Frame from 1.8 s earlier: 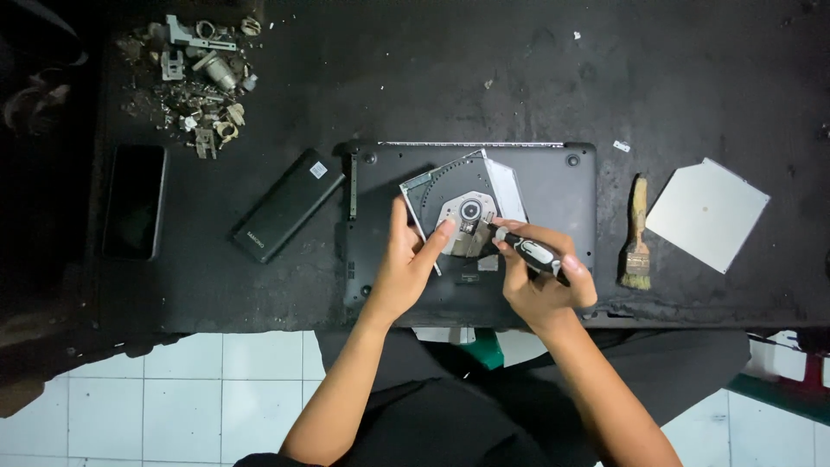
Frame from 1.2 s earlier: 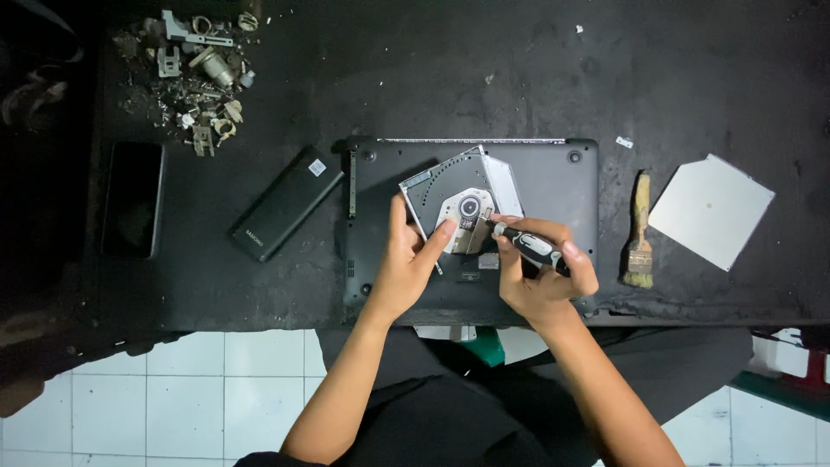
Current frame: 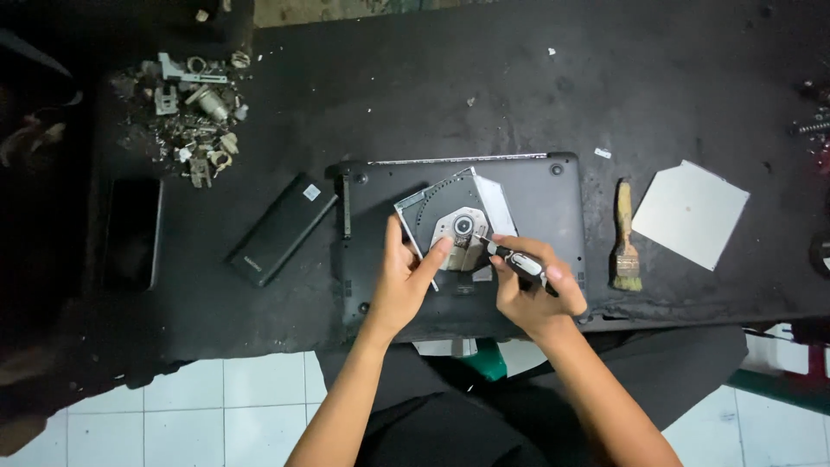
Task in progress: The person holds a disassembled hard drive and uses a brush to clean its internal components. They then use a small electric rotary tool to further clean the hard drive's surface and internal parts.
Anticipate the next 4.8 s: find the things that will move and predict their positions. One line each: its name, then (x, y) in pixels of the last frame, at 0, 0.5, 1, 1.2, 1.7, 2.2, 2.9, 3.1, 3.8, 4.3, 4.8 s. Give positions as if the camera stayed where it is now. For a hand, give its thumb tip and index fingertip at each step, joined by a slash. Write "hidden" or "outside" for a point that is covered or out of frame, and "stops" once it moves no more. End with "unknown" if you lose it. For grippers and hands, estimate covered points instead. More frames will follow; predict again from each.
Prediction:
opened slim optical drive: (456, 226) (448, 231) (449, 231) (444, 215) (439, 213) (447, 236) (479, 244) (485, 228) (474, 224) (476, 219) (478, 218)
black and gray screwdriver-like tool: (520, 262) (677, 334) (636, 399) (632, 390) (633, 387) (634, 388) (594, 260) (568, 203) (543, 178) (552, 177) (558, 190)
left hand: (447, 241)/(425, 201) (449, 249)/(415, 200) (454, 246)/(418, 205) (449, 245)/(404, 204) (441, 248)/(393, 201) (454, 256)/(417, 212) (477, 254)/(450, 183) (474, 236)/(462, 171) (488, 180)/(500, 158) (473, 187)/(480, 174) (479, 218)/(484, 174)
right hand: (496, 257)/(554, 262) (648, 319)/(754, 328) (617, 394)/(667, 390) (613, 386)/(662, 382) (612, 386)/(662, 380) (613, 386)/(665, 382) (561, 266)/(634, 230) (536, 213)/(623, 173) (517, 194)/(585, 147) (527, 189)/(598, 146) (527, 192)/(535, 193)

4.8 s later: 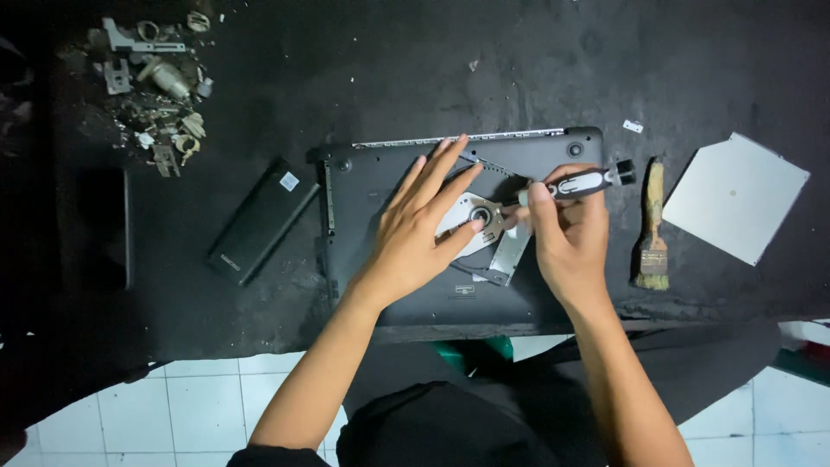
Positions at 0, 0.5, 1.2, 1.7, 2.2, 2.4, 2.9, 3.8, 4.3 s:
black and gray screwdriver-like tool: (575, 185) (556, 191) (546, 197) (555, 190) (546, 196) (544, 198) (554, 192) stops
left hand: (478, 218)/(484, 166) (477, 219)/(482, 163) (477, 219)/(483, 162) (477, 224)/(482, 168) (475, 221)/(482, 167) (476, 220)/(482, 166) (461, 205)/(482, 172) (474, 220)/(481, 174) (478, 215)/(481, 173)
right hand: (537, 187)/(546, 188) (517, 196)/(521, 191) (507, 200)/(514, 200) (516, 194)/(519, 194) (509, 199)/(514, 197) (506, 202)/(513, 198) (516, 195)/(519, 192) stops

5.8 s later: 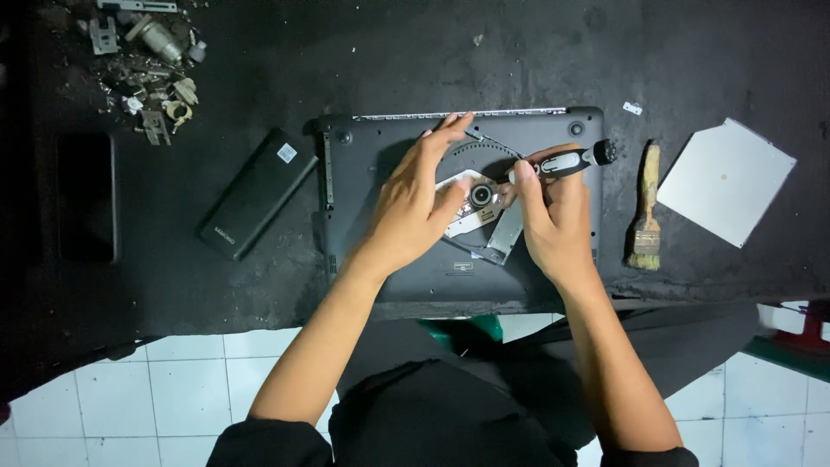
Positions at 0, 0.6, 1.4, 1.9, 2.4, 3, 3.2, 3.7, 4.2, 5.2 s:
left hand: (469, 185)/(468, 141) (475, 199)/(475, 149) (487, 210)/(474, 156) (478, 195)/(473, 163) (467, 180)/(469, 160) (495, 232)/(478, 156) stops

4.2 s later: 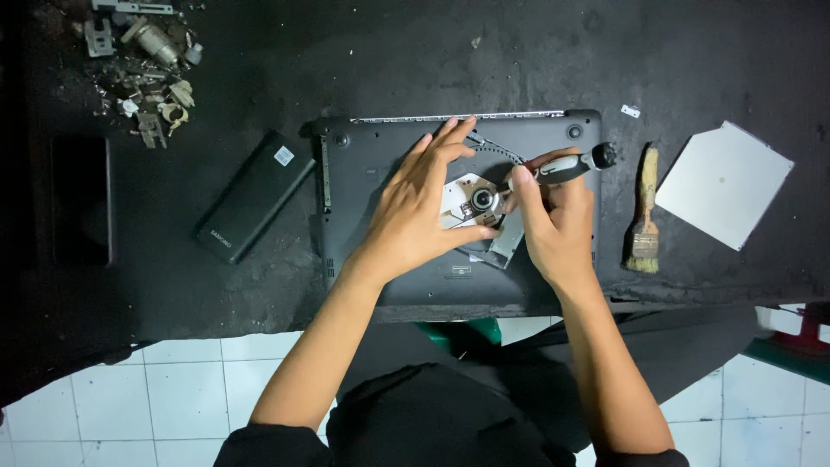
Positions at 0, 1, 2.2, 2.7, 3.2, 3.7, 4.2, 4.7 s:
right hand: (523, 171)/(526, 169) (516, 170)/(518, 174) stops

